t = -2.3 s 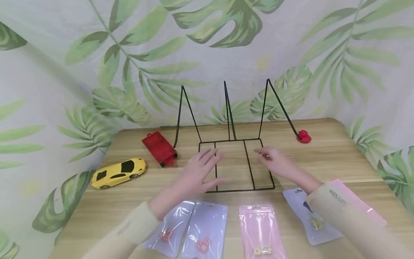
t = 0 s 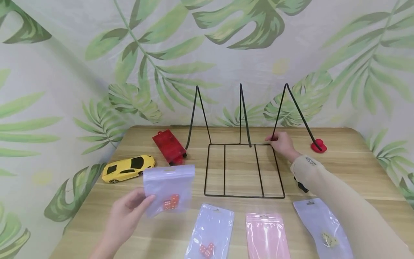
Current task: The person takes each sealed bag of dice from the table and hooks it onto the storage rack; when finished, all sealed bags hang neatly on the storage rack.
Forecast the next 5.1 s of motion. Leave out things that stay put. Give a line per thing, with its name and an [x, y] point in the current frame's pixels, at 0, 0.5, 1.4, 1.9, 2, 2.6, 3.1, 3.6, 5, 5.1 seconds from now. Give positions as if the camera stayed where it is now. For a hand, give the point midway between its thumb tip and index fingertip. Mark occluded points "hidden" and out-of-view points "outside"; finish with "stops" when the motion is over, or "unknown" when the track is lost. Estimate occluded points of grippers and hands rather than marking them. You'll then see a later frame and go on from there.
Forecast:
purple bag of red dice: [169, 191] [187, 171] [189, 155] [191, 140] [192, 136] [196, 117] [200, 110] stops
left hand: [148, 194] [167, 176] [170, 158] [173, 142] [174, 138] [179, 120] [183, 112] [176, 132] [195, 227] [192, 226]

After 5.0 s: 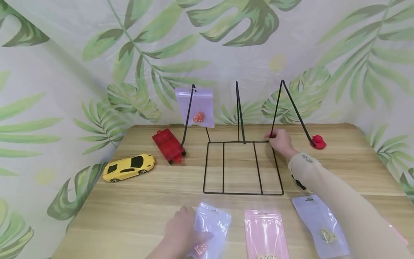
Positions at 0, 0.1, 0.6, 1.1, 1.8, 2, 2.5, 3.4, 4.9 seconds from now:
purple bag of red dice: [210, 231] [206, 229] [201, 232] [199, 233] [184, 173] [185, 168] [180, 162] [186, 129] [196, 110]
left hand: [194, 224] [191, 223] [186, 218] [183, 223] [165, 166] [166, 160] [163, 155] [170, 123] [173, 115]

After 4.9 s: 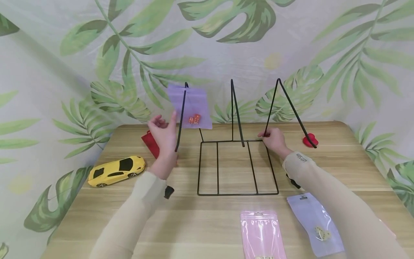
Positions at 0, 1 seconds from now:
left hand: [165, 115] [196, 137]

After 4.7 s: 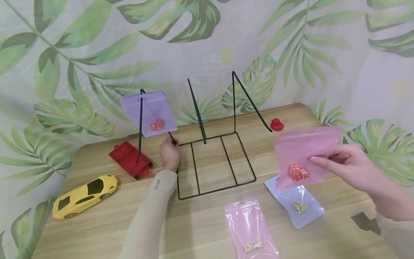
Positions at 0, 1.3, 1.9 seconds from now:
pink bag of red dice: [305, 156] [255, 129] hidden
right hand: [303, 160] [255, 132] unknown

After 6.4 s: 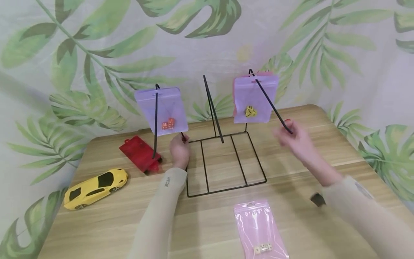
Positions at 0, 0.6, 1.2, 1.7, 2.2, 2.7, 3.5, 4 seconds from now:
pink bag of yellow dice: [260, 232] [257, 232] [258, 220] [232, 176] [228, 168] [217, 141] [209, 108] [206, 103]
right hand: [266, 134] [252, 223] [251, 207] [234, 173] [229, 165] [218, 134] [210, 107] [207, 108]

